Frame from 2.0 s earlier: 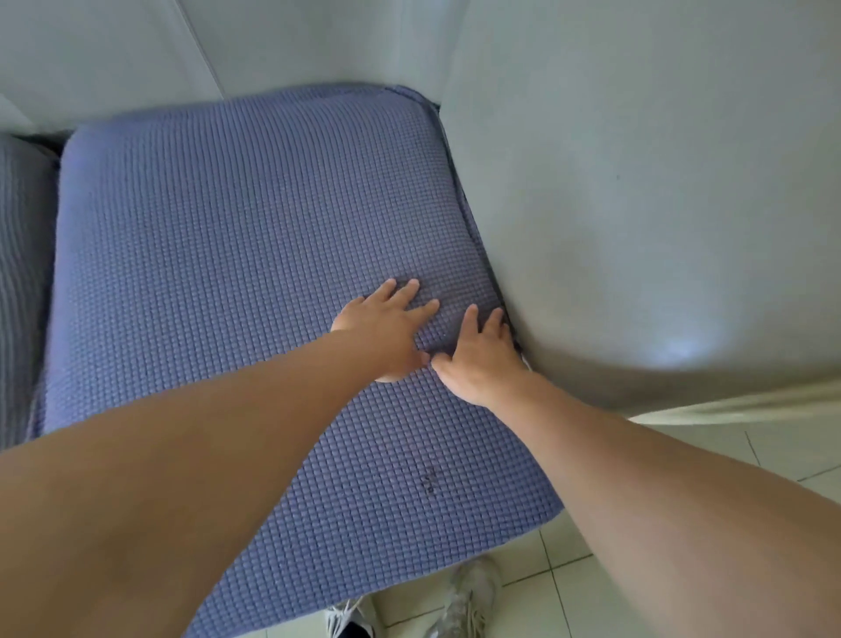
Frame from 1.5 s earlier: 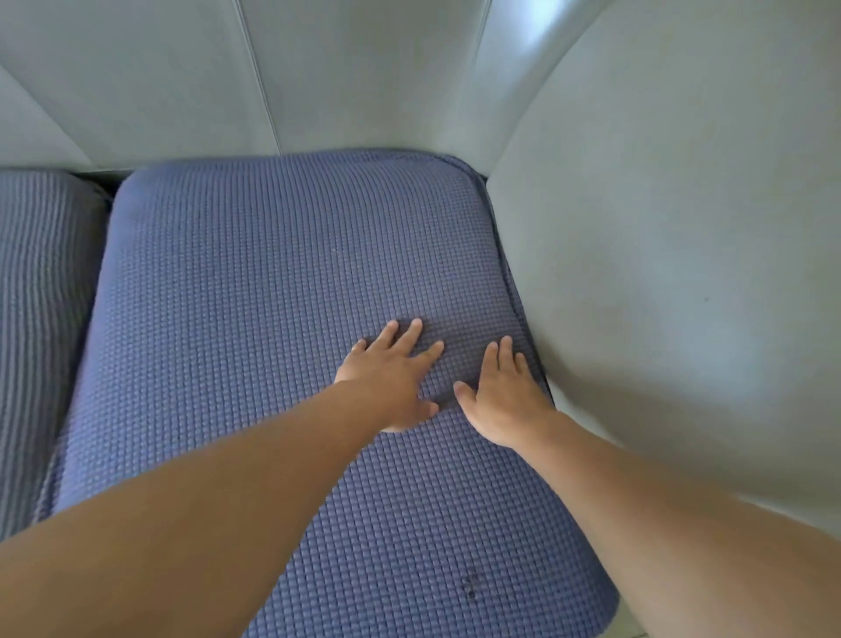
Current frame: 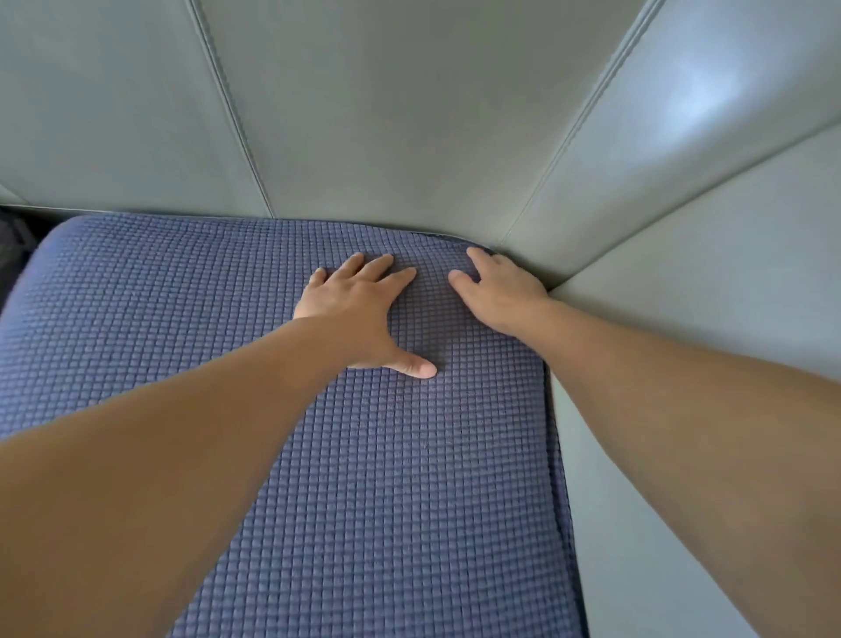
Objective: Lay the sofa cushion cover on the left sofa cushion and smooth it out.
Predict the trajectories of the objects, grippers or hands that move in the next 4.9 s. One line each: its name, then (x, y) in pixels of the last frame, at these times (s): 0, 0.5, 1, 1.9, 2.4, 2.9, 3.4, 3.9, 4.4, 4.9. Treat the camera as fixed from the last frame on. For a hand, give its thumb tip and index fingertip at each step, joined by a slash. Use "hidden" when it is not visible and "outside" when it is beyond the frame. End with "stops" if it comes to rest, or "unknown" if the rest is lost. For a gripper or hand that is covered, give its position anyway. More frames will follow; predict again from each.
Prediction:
left hand: (438, 371)/(413, 260) (457, 310)/(409, 235) (395, 285)/(351, 238) (192, 266)/(170, 232) (13, 264)/(7, 264) (33, 232)/(43, 238) (166, 270)/(185, 244) (191, 401)/(196, 316) (243, 468)/(233, 377) (306, 617)/(279, 500)
right hand: (450, 269)/(472, 248) (449, 263)/(458, 254) (403, 259)/(413, 239) (196, 317)/(203, 264) (120, 313)/(124, 262) (94, 303)/(104, 254) (199, 329)/(213, 276) (316, 387)/(371, 326) (467, 399)/(517, 372) (505, 504)/(539, 488)

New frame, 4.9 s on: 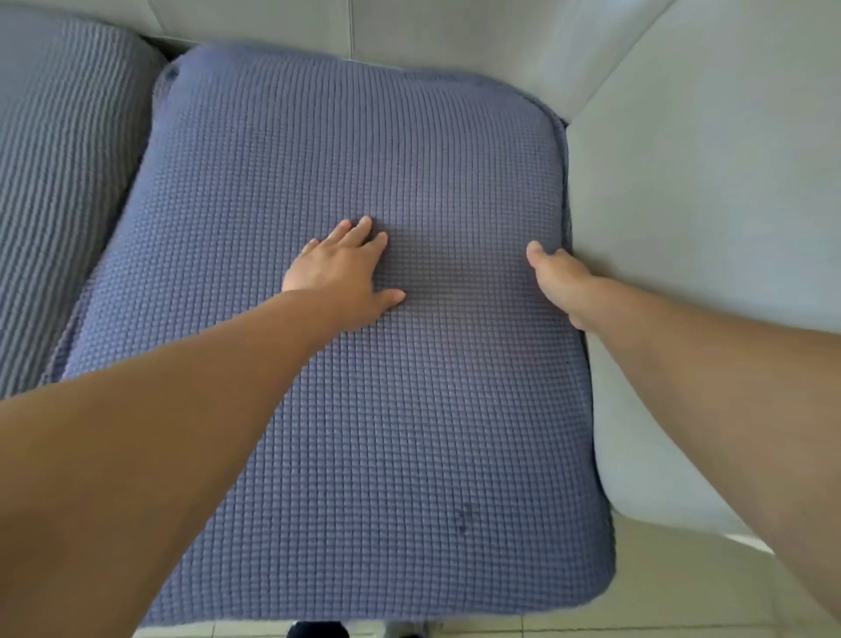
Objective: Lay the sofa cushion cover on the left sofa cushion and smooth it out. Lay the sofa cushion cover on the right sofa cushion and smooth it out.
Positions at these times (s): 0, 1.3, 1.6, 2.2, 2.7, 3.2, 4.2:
left hand: (401, 289)/(379, 224) (367, 457)/(389, 312) (363, 484)/(380, 328) (442, 527)/(483, 419) (682, 581)/(675, 549) outside outside
right hand: (534, 241)/(556, 256) (554, 336)/(564, 353) (542, 382)/(565, 388) (503, 476)/(542, 440) (687, 593)/(658, 591) outside outside

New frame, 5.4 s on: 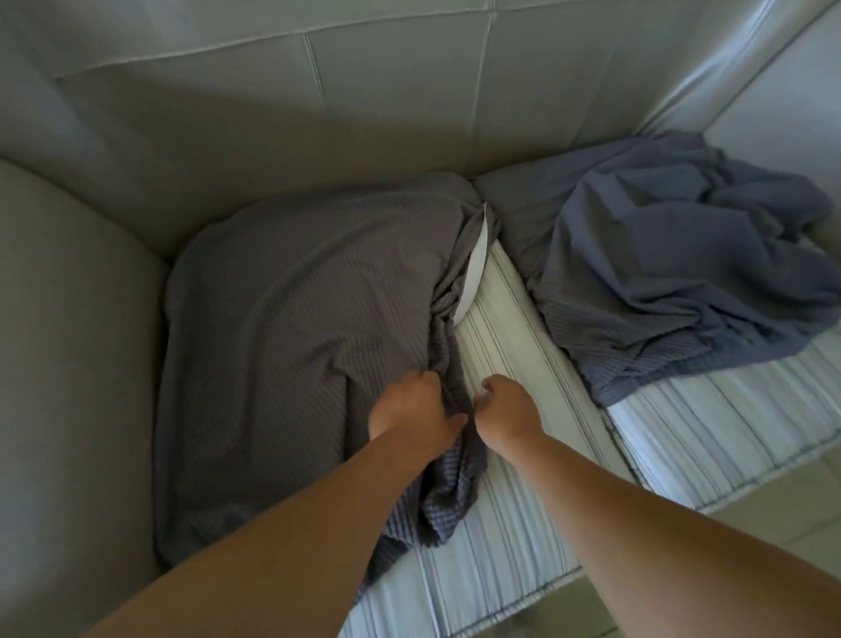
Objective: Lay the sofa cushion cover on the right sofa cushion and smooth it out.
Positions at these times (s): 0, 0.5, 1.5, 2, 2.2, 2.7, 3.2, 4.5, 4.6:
dark gray waffle-knit cushion cover: (322, 349) (342, 362) (372, 351) (389, 349) (393, 351) (395, 361) (413, 384) (432, 427) (436, 434)
left hand: (467, 411)/(433, 388) (501, 402)/(488, 413) (525, 389)/(508, 368) (586, 421)/(585, 410) (578, 419)/(569, 392) (586, 454)/(567, 429) (622, 520)/(592, 507) (621, 522)/(616, 515) (625, 525)/(622, 522)
right hand: (481, 394)/(484, 387) (485, 357)/(480, 367) (541, 385)/(557, 337) (589, 414)/(581, 406) (589, 407)/(584, 400) (605, 434)/(593, 416) (639, 494)/(617, 472) (639, 498)/(649, 516) (639, 501)/(649, 522)

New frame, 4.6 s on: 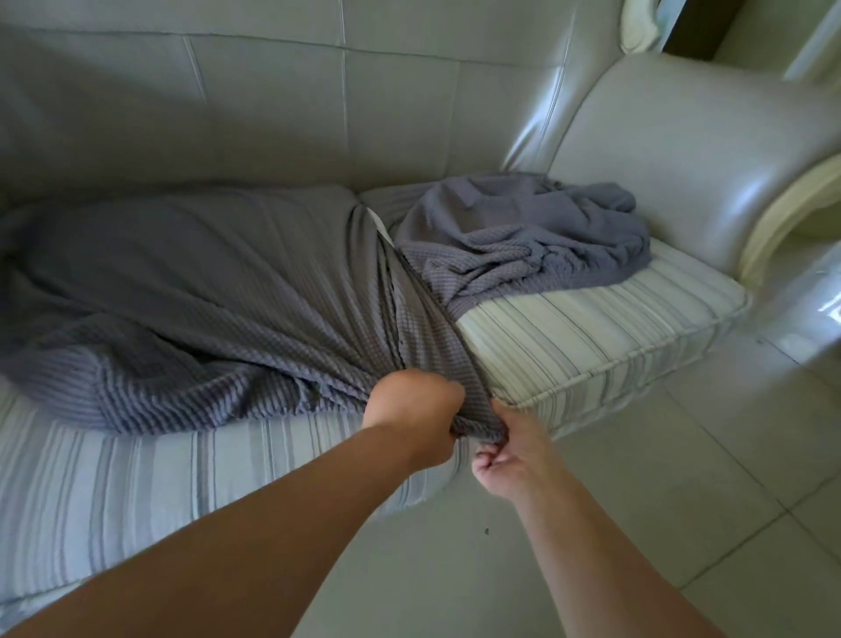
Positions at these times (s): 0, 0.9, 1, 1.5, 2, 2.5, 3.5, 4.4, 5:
dark gray waffle-knit cushion cover: (243, 309) (266, 323) (267, 320) (255, 332) (258, 330) (265, 337) (272, 360) (266, 350) (279, 339)
left hand: (455, 412)/(448, 402) (437, 494)/(453, 483) (442, 497)/(454, 487) (463, 434)/(460, 428) (464, 476)/(470, 469) (442, 437)/(431, 414) (381, 505)/(349, 497) (430, 476)/(408, 473) (477, 474)/(460, 456)
right hand: (484, 406)/(488, 417) (486, 452)/(490, 449) (479, 440)/(477, 439) (494, 423)/(475, 445) (475, 457)/(467, 458) (482, 456)/(446, 469) (432, 511)/(402, 508) (484, 422)/(473, 436) (487, 429)/(470, 439)

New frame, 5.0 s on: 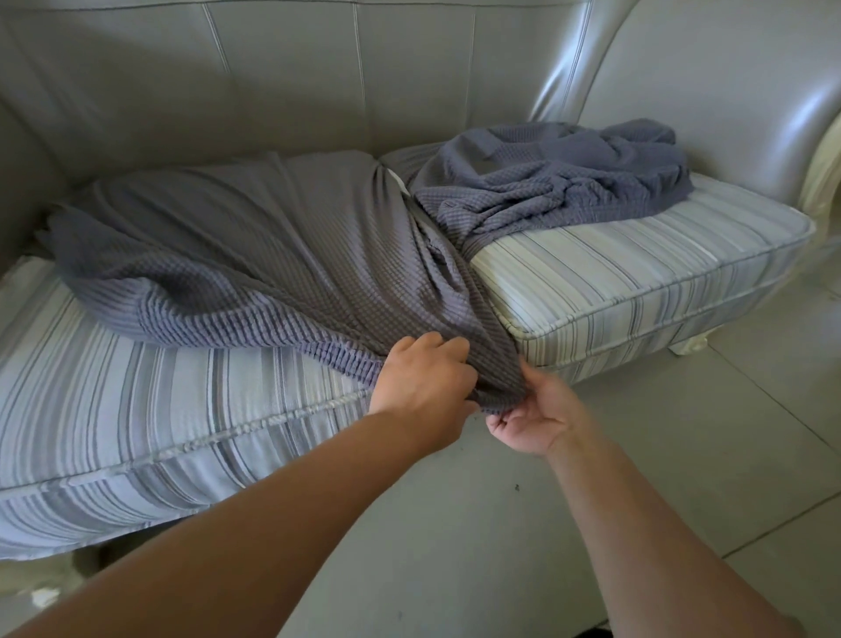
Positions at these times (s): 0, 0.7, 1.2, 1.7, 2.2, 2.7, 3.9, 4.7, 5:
dark gray waffle-knit cushion cover: (289, 263) (298, 272) (298, 275) (290, 268) (289, 273) (275, 281) (122, 303) (76, 328) (86, 336)
left hand: (490, 394)/(474, 380) (467, 460)/(462, 457) (474, 440)/(476, 433) (435, 394)/(456, 390) (432, 375)/(441, 378) (396, 374)/(424, 377) (140, 351)/(111, 389) outside outside
right hand: (503, 358)/(485, 368) (490, 406)/(486, 402) unknown

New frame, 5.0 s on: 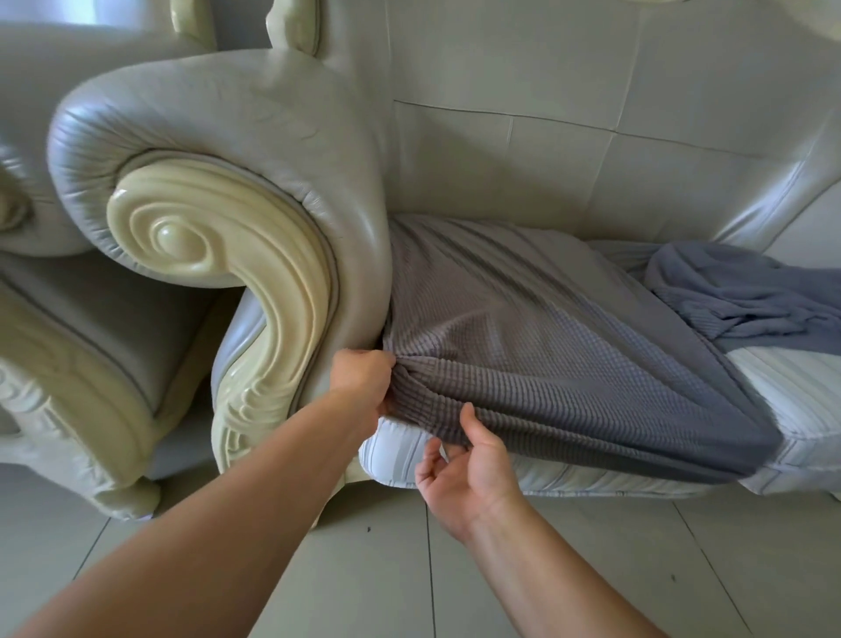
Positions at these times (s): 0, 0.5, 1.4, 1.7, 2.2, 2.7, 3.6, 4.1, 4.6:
dark gray waffle-knit cushion cover: (552, 349) (530, 362) (535, 364) (536, 367) (537, 363) (522, 363) (509, 363) (501, 361) (534, 363)
left hand: (391, 362)/(394, 366) (361, 399)/(364, 404) (363, 449)/(365, 453) (352, 453)/(352, 464) (472, 493)/(467, 493) (477, 502)/(475, 494) (594, 498)/(583, 497) (592, 502)/(587, 499) (644, 475)/(658, 488)
right hand: (454, 399)/(432, 414) (403, 461)/(399, 466) (402, 496)/(406, 494) (443, 494)/(447, 491) (503, 484)/(497, 486) (513, 501)/(512, 495) (683, 485)/(676, 483) (702, 484)/(697, 479) (732, 483)/(725, 487)

